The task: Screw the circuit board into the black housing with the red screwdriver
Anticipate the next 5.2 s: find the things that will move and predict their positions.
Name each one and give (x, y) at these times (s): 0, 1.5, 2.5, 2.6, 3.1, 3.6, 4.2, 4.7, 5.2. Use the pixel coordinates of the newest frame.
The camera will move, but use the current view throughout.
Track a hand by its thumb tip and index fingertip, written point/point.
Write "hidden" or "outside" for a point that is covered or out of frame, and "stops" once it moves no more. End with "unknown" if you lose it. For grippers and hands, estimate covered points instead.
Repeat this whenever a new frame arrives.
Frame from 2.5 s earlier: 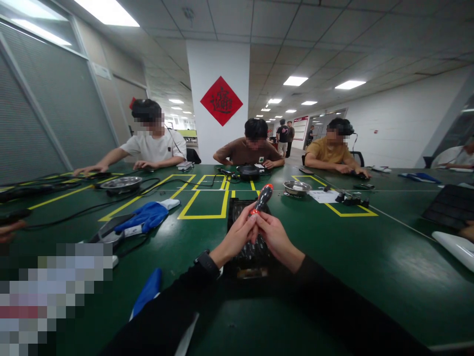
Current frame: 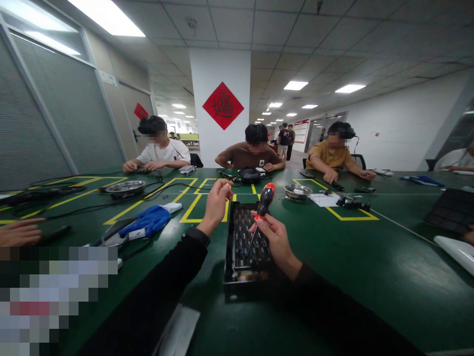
red and black screwdriver: (262, 206) (259, 209) (261, 209) (261, 208) (259, 210) (256, 211) stops
left hand: (228, 186)/(233, 186) (229, 193)/(233, 202) (239, 199)/(235, 209) (234, 194)/(237, 205) (252, 215)/(246, 235) (250, 254)/(245, 248) (247, 255)/(245, 251) (249, 257)/(248, 253) (250, 254)/(250, 251)
right hand: (259, 220)/(252, 214) (257, 224)/(250, 218) (258, 224)/(251, 219) (258, 224)/(251, 219) (257, 223)/(248, 218) (253, 230)/(245, 220) (256, 226)/(244, 217) (256, 229)/(248, 220) (258, 227)/(250, 220)

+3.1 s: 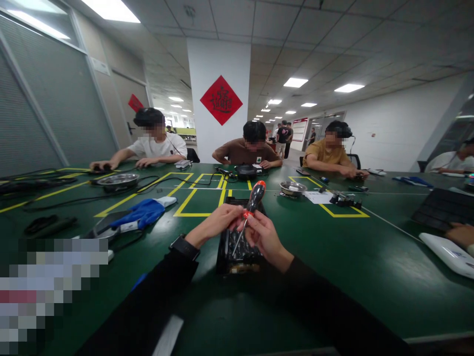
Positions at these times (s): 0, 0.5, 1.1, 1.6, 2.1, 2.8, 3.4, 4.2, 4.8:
left hand: (245, 209)/(239, 228) (242, 246)/(237, 241) (239, 247)/(237, 243) (241, 249)/(241, 246) (242, 246)/(243, 244) stops

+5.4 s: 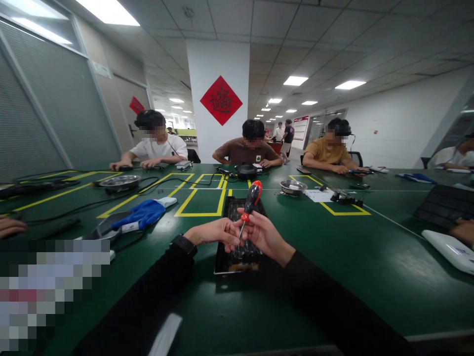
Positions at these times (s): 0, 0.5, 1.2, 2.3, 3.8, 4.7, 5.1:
left hand: (239, 244)/(240, 245) (238, 246)/(241, 246) (238, 246)/(242, 245) (237, 248)/(241, 247) (235, 254)/(238, 249) (238, 251)/(242, 251) (239, 246)/(243, 250)

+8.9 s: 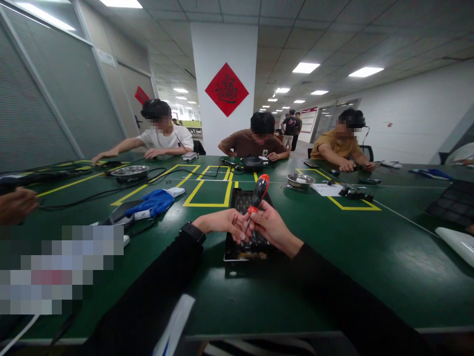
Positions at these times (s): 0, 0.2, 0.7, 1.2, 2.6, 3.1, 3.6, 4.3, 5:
red and black screwdriver: (257, 198) (255, 198) (256, 199) (255, 198) (226, 172) (216, 196) (218, 202) (225, 207) (226, 206)
left hand: (243, 241)/(249, 237) (244, 241)/(250, 237) (244, 242)/(250, 238) (244, 241)/(250, 238) (224, 183)/(226, 197) (218, 203)/(214, 213) (220, 207)/(217, 216) (229, 215)/(222, 225) (229, 213)/(224, 219)
right hand: (252, 215)/(251, 206) (257, 208)/(249, 203) (253, 215)/(252, 205) (255, 211)/(249, 206) (257, 205)/(249, 206) unknown

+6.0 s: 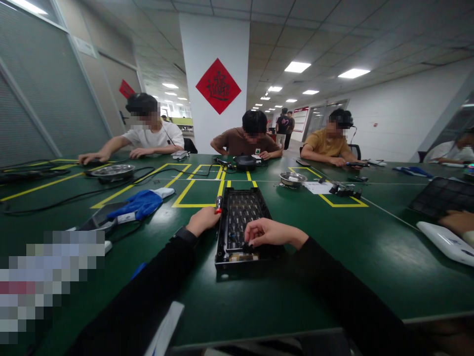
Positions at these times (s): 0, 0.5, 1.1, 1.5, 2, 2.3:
right hand: (251, 248)/(247, 242) (250, 248)/(245, 247) (250, 248)/(247, 243) (251, 247)/(247, 247) (249, 238)/(249, 241) (251, 240)/(248, 242)

